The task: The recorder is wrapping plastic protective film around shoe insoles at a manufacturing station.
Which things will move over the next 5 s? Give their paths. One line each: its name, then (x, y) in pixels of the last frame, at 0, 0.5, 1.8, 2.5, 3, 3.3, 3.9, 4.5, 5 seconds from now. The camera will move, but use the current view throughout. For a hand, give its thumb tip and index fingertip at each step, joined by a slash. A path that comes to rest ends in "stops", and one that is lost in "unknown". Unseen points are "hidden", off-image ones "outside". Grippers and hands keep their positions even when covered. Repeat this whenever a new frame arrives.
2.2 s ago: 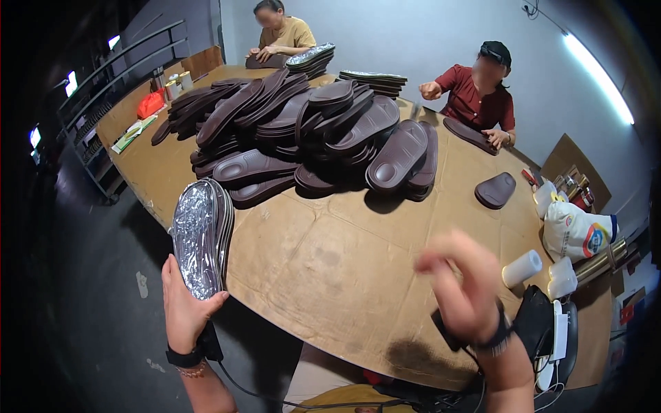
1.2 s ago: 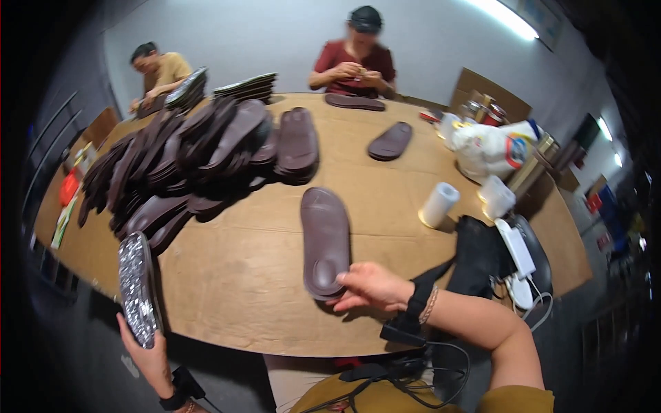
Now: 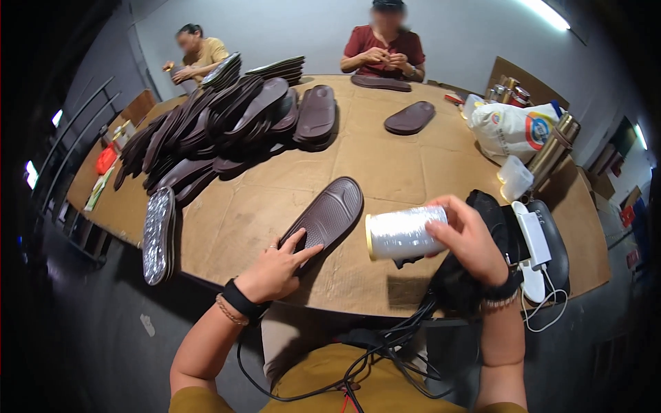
dark brown insole: (322, 222) (302, 236) stops
plastic film roll with yellow end: (405, 233) (355, 284) (366, 276) (358, 283) (347, 273) (351, 271) (351, 270) (353, 262) (354, 265)
left hand: (291, 281)/(316, 244) (331, 315)/(317, 253) (321, 264)/(328, 253) (327, 268)/(326, 256) (328, 266)/(323, 250) (327, 266)/(323, 252) (327, 265)/(325, 258) (339, 269)/(330, 249) (337, 269)/(330, 256)
right hand: (425, 224)/(424, 210) (373, 309)/(379, 266) (360, 254)/(338, 242) (347, 272)/(339, 239) (341, 278)/(344, 237) (337, 276)/(347, 228) (336, 281)/(344, 232) (343, 279)/(349, 226) (342, 280)/(349, 231)

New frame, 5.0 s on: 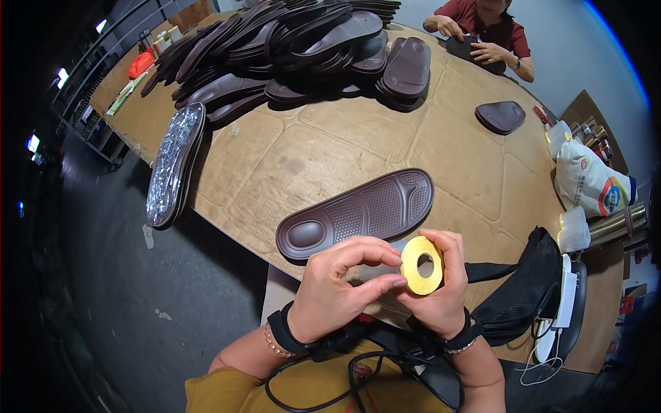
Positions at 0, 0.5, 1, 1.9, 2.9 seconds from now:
plastic film roll with yellow end: (409, 271) (409, 270) (408, 270) (407, 271) (405, 300)
left hand: (397, 280)/(395, 261) (397, 279)/(392, 257) (394, 278)/(390, 262) (388, 263)/(382, 258) (380, 260)/(378, 259)
right hand: (390, 283)/(422, 233) (389, 283)/(419, 233) (388, 281)/(419, 234) (380, 284)/(416, 234) (396, 289)/(397, 254)

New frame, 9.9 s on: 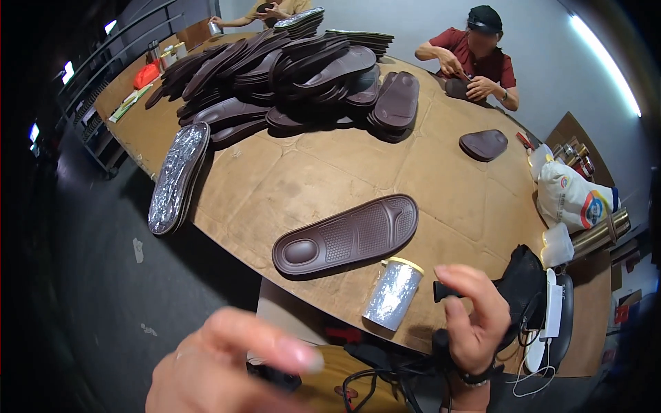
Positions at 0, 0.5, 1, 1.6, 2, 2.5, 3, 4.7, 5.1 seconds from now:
dark brown insole: (347, 235) (347, 235) (347, 235) (345, 238) (362, 270) (361, 270) (361, 268) (370, 268) (368, 268)
plastic film roll with yellow end: (393, 294) (394, 288) (389, 295) (411, 300) (412, 327) (384, 320) (374, 316) (383, 313) (386, 309)
left hand: outside (369, 374)/(420, 354) outside (322, 275)/(317, 219) (309, 275)/(339, 254) (334, 282)/(359, 257) (353, 292)/(348, 282) (356, 277)/(349, 274) (357, 277)/(349, 274)
right hand: (438, 312)/(446, 273) (396, 272)/(411, 254) (387, 282)/(403, 261) (417, 290)/(406, 253) (417, 331)/(414, 277) (386, 327)/(395, 278) (378, 329)/(387, 281) (389, 317)/(392, 274) (391, 301)/(393, 271)

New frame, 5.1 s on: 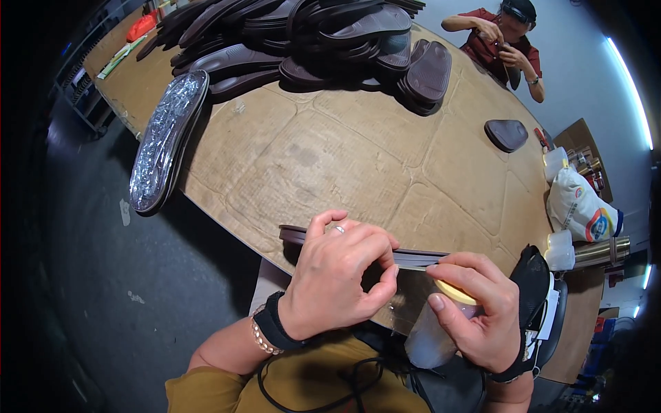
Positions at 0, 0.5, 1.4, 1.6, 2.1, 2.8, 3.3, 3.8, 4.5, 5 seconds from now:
dark brown insole: (398, 258) (398, 261) (424, 261) (425, 259) (424, 260) (425, 261) (425, 260) (424, 260) (417, 260) (402, 256)
plastic film roll with yellow end: (439, 324) (436, 322) (456, 321) (456, 318) (458, 313) (458, 315) (458, 313) (459, 312) (455, 310) (455, 304)
left hand: (388, 270)/(380, 267) (390, 272)/(378, 273) (412, 272)/(408, 270) (411, 271)/(407, 268) (413, 271)/(408, 264) (415, 273)/(407, 270) (414, 271)/(406, 268) (415, 271)/(407, 268) (404, 272)/(398, 267) (392, 292)/(437, 262)
right hand: (428, 303)/(435, 272) (421, 309)/(433, 274) (442, 312)/(453, 275) (442, 310)/(453, 274) (442, 305)/(452, 269) (441, 309)/(451, 274) (442, 307)/(451, 273) (443, 306)/(451, 273) (438, 302)/(450, 271) (440, 296)/(451, 263)

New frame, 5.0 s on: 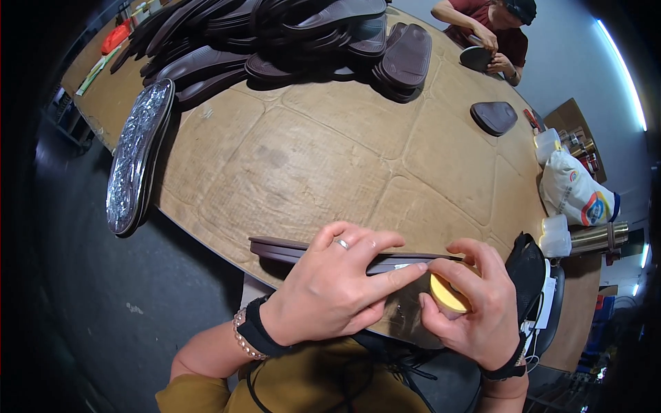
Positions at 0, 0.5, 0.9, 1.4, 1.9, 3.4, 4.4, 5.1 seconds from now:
dark brown insole: (380, 260) (378, 259) (383, 258) (382, 268) (379, 272) (391, 270) stops
plastic film roll with yellow end: (441, 309) (440, 312) (437, 312) (452, 319) (446, 326) (437, 321) stops
left hand: (373, 297)/(419, 266) (350, 287)/(391, 268) (374, 284)/(422, 265) (371, 291)/(415, 278) (372, 300)/(413, 291) (372, 291)/(428, 287) (384, 288)/(430, 283) (379, 285)/(426, 283)
right hand: (425, 300)/(434, 265) (425, 302)/(435, 269) (426, 306)/(438, 268) (453, 308)/(467, 273) (448, 310)/(466, 288) (448, 292)/(460, 280) (449, 295)/(459, 281) (448, 292)/(453, 282)

